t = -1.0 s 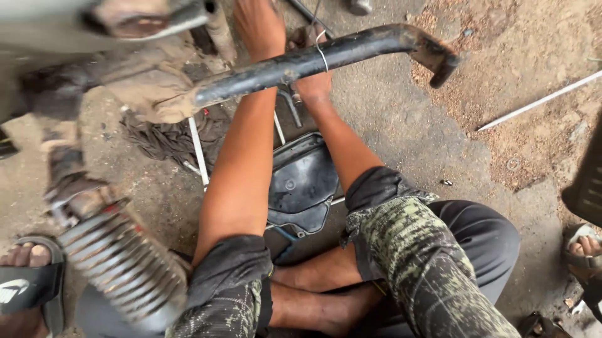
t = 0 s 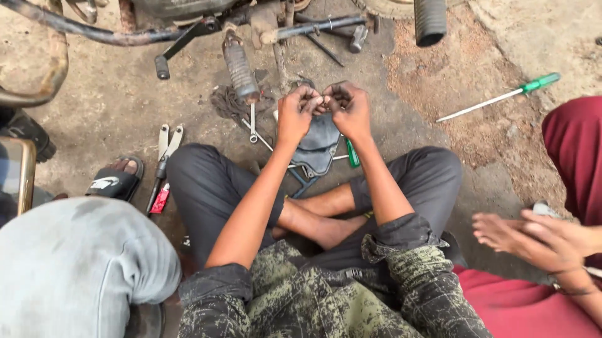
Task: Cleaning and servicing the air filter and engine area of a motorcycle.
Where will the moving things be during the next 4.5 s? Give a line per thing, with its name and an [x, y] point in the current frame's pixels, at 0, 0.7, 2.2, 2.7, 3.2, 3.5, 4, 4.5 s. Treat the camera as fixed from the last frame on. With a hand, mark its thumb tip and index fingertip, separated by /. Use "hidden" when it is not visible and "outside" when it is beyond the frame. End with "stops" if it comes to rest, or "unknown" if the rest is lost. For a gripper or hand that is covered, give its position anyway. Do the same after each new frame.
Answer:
black plastic air filter cover: [317, 142] [317, 142] [350, 53] outside outside outside outside outside
left hand: [322, 99]/[320, 99] [313, 134]/[313, 131] [293, 6]/outside outside outside outside outside outside
right hand: [326, 99]/[326, 96] [323, 135]/[322, 131] [401, 62]/[407, 56] outside outside outside outside outside

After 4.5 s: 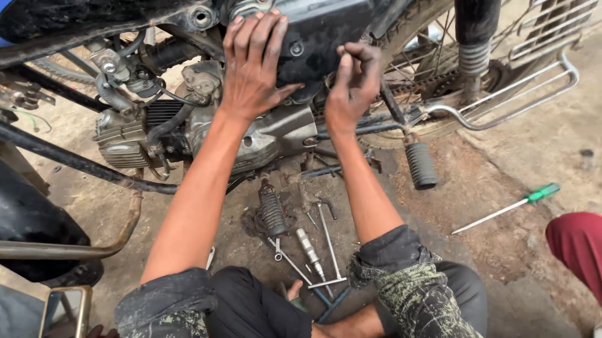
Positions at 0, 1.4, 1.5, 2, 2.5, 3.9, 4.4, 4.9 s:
left hand: [296, 88]/[280, 24] [288, 85]/[281, 23] [289, 83]/[281, 23] [293, 73]/[285, 22] [288, 86]/[292, 23] [302, 80]/[297, 17] [310, 83]/[301, 21] [302, 78]/[301, 17]
right hand: [350, 53]/[350, 48] [322, 59]/[320, 57] [312, 69]/[311, 67] [302, 68]/[304, 62] [325, 16]/[329, 6] [355, 7]/[352, 12] [380, 5]/[377, 7] [448, 23]/[464, 3]

